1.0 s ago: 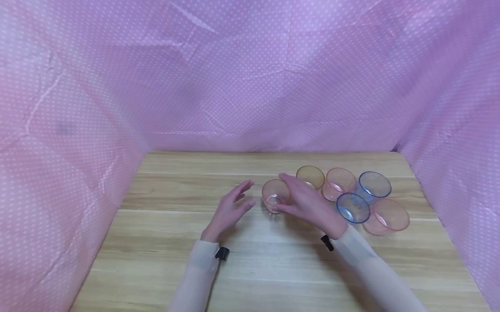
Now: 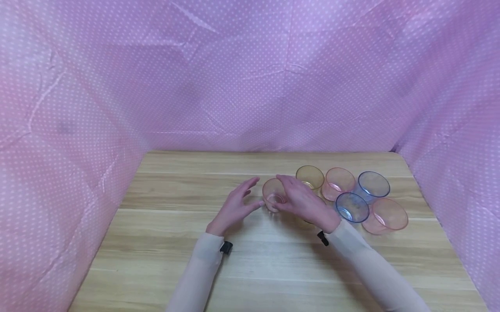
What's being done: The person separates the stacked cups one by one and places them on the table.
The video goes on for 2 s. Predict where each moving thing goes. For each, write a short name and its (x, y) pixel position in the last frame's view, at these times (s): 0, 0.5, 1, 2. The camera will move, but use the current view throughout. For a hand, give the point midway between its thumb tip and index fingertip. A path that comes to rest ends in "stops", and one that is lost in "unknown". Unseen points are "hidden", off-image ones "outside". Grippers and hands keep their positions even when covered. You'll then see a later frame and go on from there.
translucent pink plastic cup: (275, 195) (276, 189) (277, 185) (278, 184)
left hand: (260, 191) (258, 193) (258, 195) (276, 178)
right hand: (273, 191) (275, 185) (276, 180) (310, 204)

